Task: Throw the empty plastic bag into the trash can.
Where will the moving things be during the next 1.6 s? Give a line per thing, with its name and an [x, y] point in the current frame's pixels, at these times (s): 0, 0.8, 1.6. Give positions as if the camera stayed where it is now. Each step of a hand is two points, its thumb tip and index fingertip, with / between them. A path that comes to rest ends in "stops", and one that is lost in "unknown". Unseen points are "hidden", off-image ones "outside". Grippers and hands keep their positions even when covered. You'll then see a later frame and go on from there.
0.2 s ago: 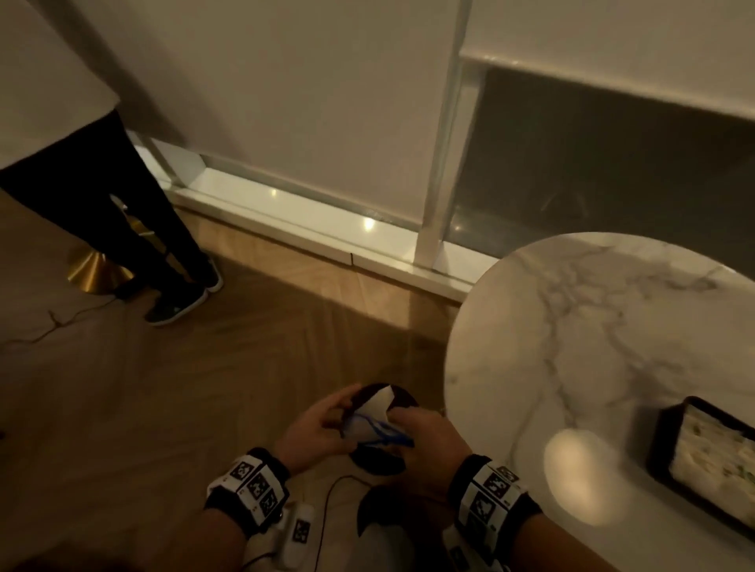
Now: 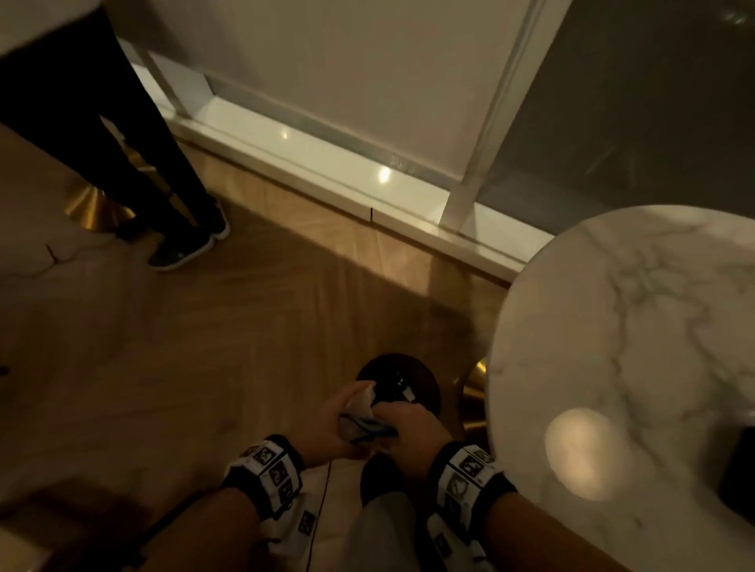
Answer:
clear plastic zip bag with blue seal: [362, 421] [376, 399] [381, 392]
left hand: [368, 455]/[373, 386] [372, 415]/[365, 388] [357, 409]/[355, 403]
right hand: [375, 438]/[367, 424] [383, 402]/[386, 399] [374, 403]/[401, 400]

